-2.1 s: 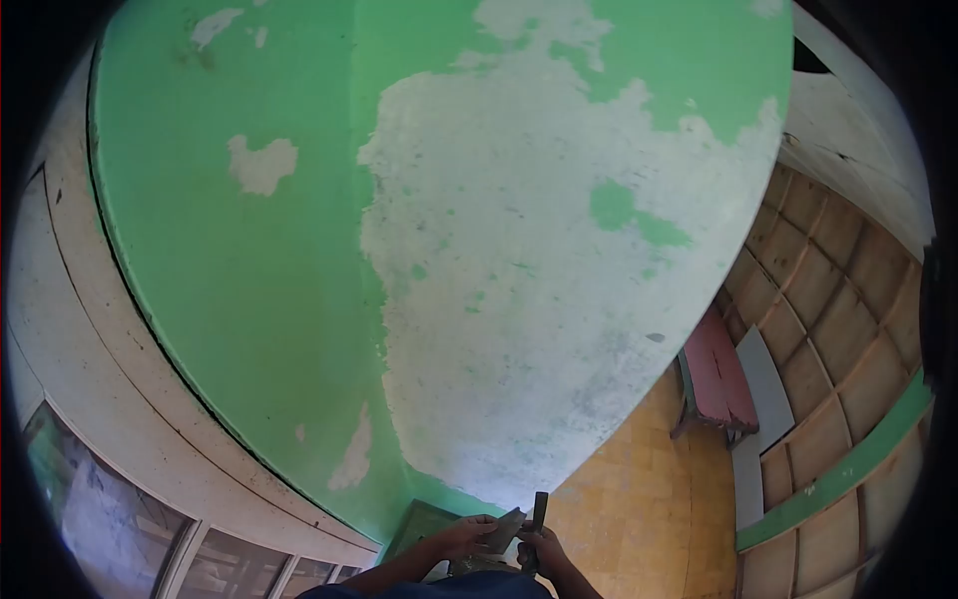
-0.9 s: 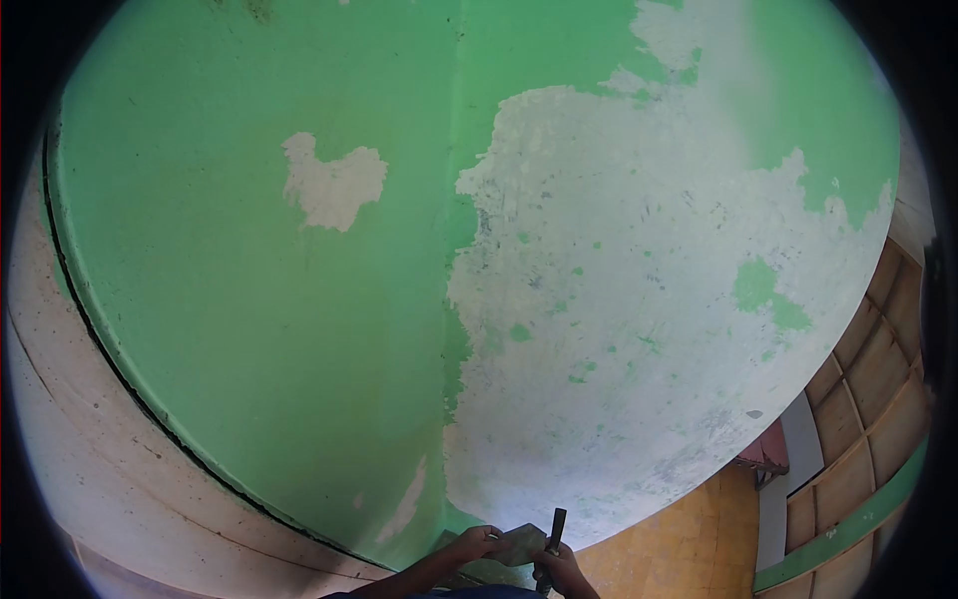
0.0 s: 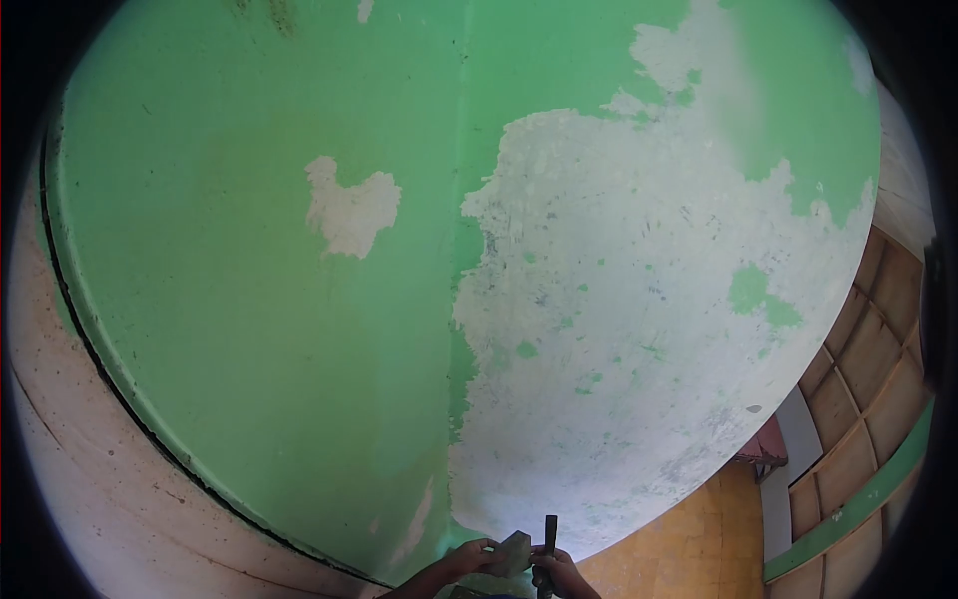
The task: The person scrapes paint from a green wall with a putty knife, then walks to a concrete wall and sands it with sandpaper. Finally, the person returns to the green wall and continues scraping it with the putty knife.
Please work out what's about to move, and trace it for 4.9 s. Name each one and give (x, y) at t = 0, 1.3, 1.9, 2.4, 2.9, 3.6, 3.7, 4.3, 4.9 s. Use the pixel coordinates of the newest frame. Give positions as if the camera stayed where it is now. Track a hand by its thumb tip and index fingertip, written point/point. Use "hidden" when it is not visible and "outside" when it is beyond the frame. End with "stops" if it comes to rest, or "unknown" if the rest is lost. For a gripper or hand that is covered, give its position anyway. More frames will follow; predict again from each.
narrow putty knife with green-black handle: (548, 551) (543, 550) (544, 576) (534, 585) (541, 583) (531, 586) (526, 588) (452, 591) (394, 584)
wide scraper with wooden handle: (509, 554) (501, 559) (414, 571) (353, 595) (361, 594) (363, 594) (364, 595) outside outside
left hand: (503, 554)/(502, 553) (490, 563)/(485, 557) (420, 583)/(410, 578) (361, 584)/outside (366, 577)/outside (369, 582)/outside (371, 584)/outside outside outside
right hand: (535, 557)/(531, 553) (529, 559)/(530, 552) (545, 562)/(533, 575) (530, 576)/(531, 587) (535, 573)/(537, 585) (525, 573)/(524, 586) (519, 574)/(521, 587) (440, 590)/outside (381, 584)/(399, 595)

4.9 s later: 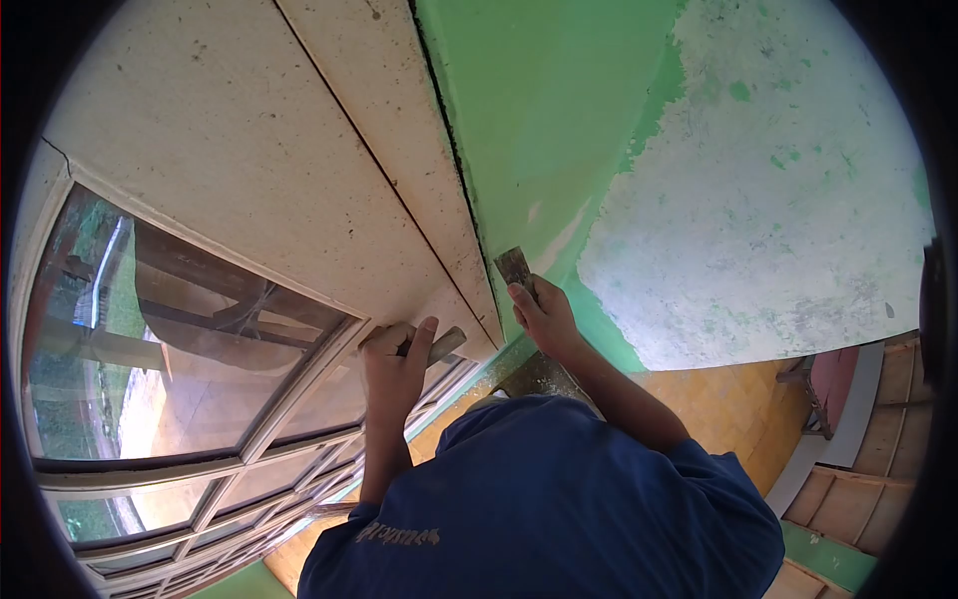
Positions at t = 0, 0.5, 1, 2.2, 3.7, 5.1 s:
wide scraper with wooden handle: (424, 349) (425, 349) (426, 347) (432, 353) (422, 369) (439, 367)
left hand: (431, 323)/(419, 347) (436, 324)/(420, 348) (437, 327)/(422, 349) (441, 336)/(423, 353) (425, 351)/(413, 365) (436, 343)/(424, 360)

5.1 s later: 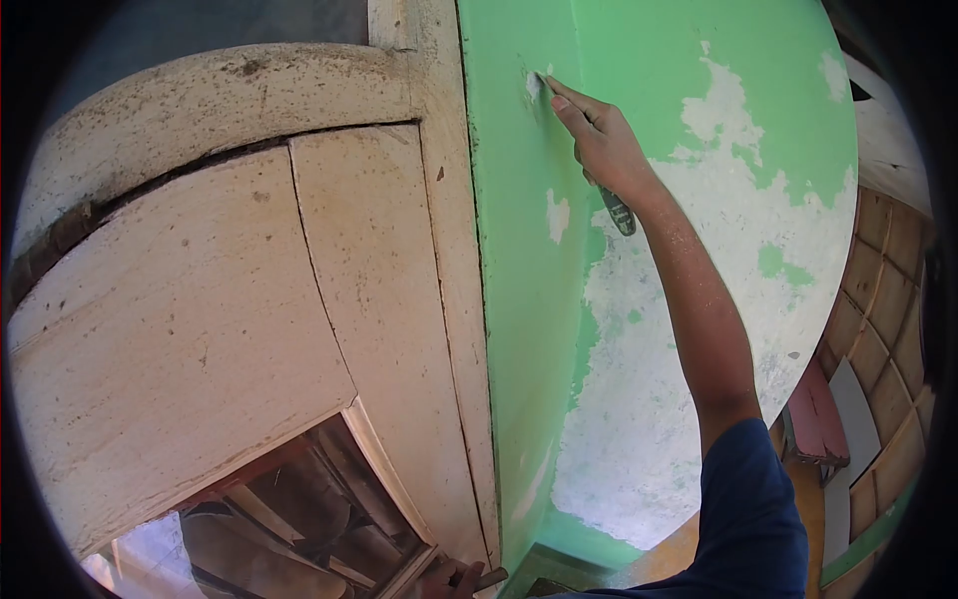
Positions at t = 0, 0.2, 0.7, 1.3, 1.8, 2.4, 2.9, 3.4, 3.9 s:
narrow putty knife with green-black handle: (582, 123) (581, 111) (588, 125) (588, 102) (592, 96) (594, 120) (594, 129) (586, 100) (585, 86)
left hand: (474, 564)/(464, 580) (472, 562)/(464, 579) (476, 560)/(464, 578) (480, 558)/(469, 575) (484, 555)/(468, 572) stops
right hand: (558, 98)/(552, 85) (556, 87)/(552, 75) (564, 104)/(559, 90) (564, 82)/(562, 72) (567, 74)/(569, 74) (569, 100)/(562, 83) (565, 106)/(559, 91) (557, 74)/(554, 57) (558, 64)/(558, 58)

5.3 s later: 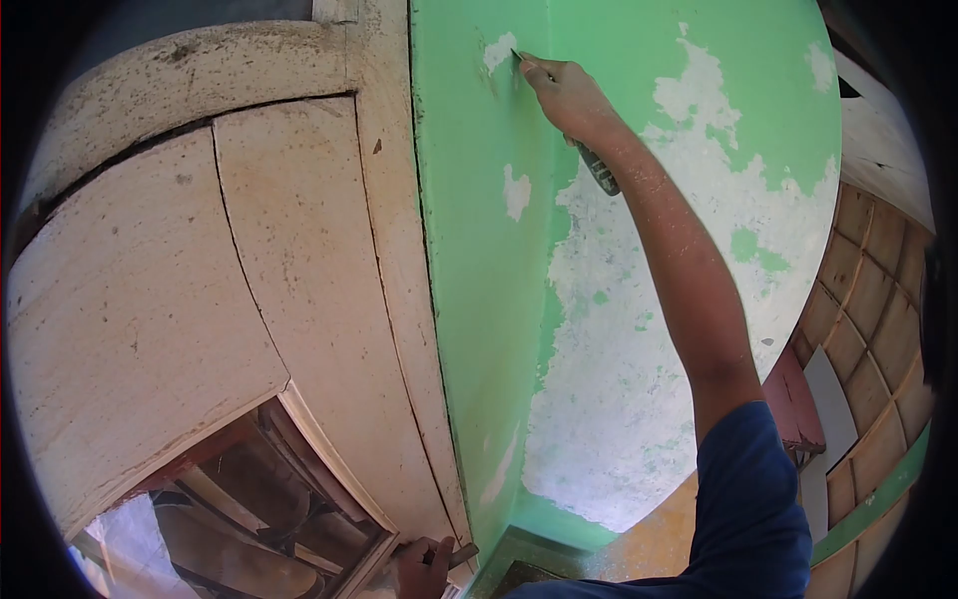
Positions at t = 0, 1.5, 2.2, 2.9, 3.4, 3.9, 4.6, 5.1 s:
narrow putty knife with green-black handle: (555, 91) (568, 164) (514, 542) (549, 535) (550, 536) (545, 534) (616, 464) (647, 427)
wide scraper with wooden handle: (451, 557) (450, 561) (451, 568) (443, 583) (444, 582) (444, 579) (439, 551) (448, 542)
left hand: (450, 540)/(436, 558) (452, 545)/(444, 556) (452, 548)/(441, 565) (448, 573)/(446, 567) (451, 572)/(448, 568) (453, 567)/(450, 565) (444, 538)/(447, 551) (447, 522)/(450, 528)
right hand: (528, 68)/(527, 61) (546, 147)/(535, 128) (512, 554)/(507, 534) (546, 541)/(542, 535) (547, 540)/(545, 538) (547, 539)/(541, 536) (615, 471)/(613, 470) (644, 432)/(643, 432)

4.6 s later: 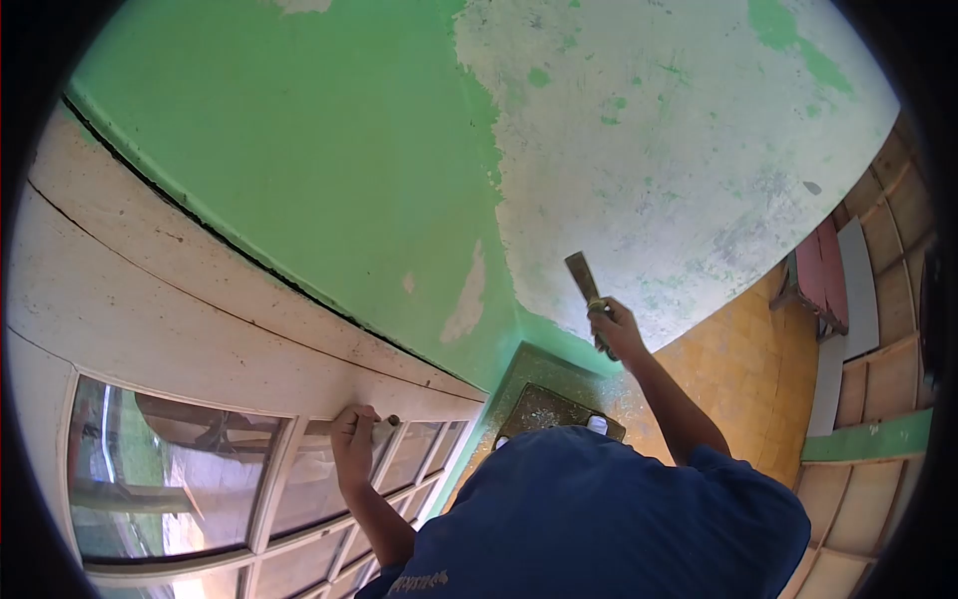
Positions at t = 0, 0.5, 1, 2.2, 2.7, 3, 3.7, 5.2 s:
narrow putty knife with green-black handle: (594, 304) (637, 260) (630, 275) (644, 284) (623, 346) (599, 339) (599, 329) (502, 254)
wide scraper with wooden handle: (364, 424) (371, 414) (368, 419) (532, 399) (626, 360) (640, 340) (681, 324) (693, 266)
left hand: (367, 408)/(375, 423) (364, 392)/(376, 395) (358, 394)/(369, 395) (536, 389)/(540, 387) (647, 354)/(639, 340) (624, 342)/(622, 343) (614, 326)/(620, 340) (501, 235)/(507, 262)
right hand: (592, 314)/(591, 312) (633, 267)/(632, 267) (627, 285)/(625, 283) (646, 291)/(645, 282) (629, 357)/(624, 347) (643, 360)/(630, 335) (684, 328)/(682, 324) (695, 270)/(698, 274)

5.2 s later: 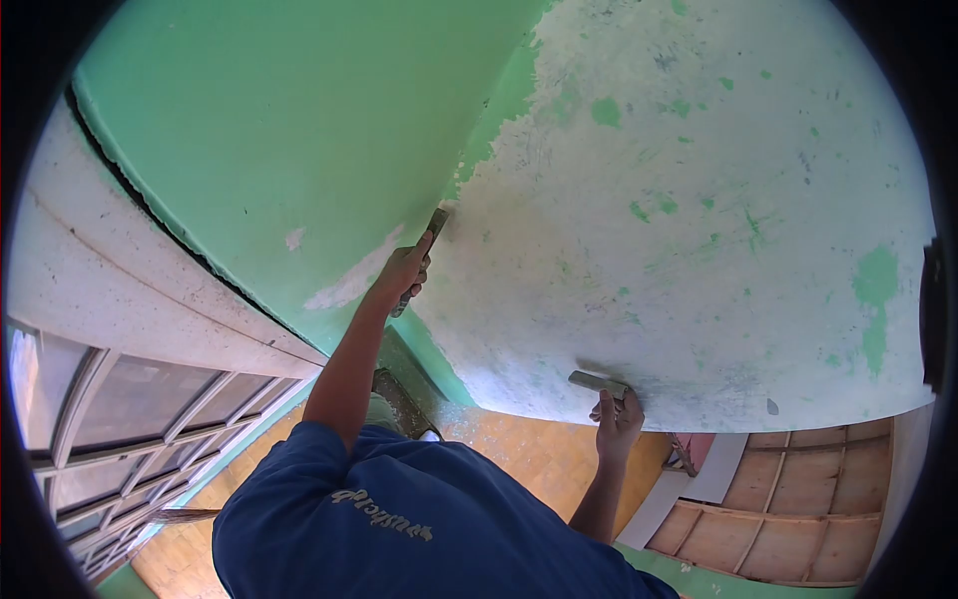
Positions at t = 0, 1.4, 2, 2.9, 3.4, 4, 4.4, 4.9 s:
narrow putty knife with green-black handle: (419, 255) (431, 243) (426, 243) (431, 243) (429, 248) (417, 278) (428, 280) (416, 276)
wide scraper with wooden handle: (605, 386) (509, 427) (505, 426) (508, 435) (508, 433) (501, 429) (509, 428) (513, 432)
left hand: (431, 234)/(419, 265) (443, 225)/(428, 264) (438, 217)/(425, 259) (445, 217)/(429, 258) (440, 223)/(424, 266) (430, 257)/(418, 296) (439, 254)/(427, 298) (428, 247)/(418, 288)
right hand: (604, 391)/(604, 396) (519, 426)/(511, 434) (517, 423)/(509, 432) (522, 432)/(513, 440) (520, 431)/(512, 438) (514, 428)/(507, 437) (522, 429)/(512, 435) (526, 432)/(518, 440)

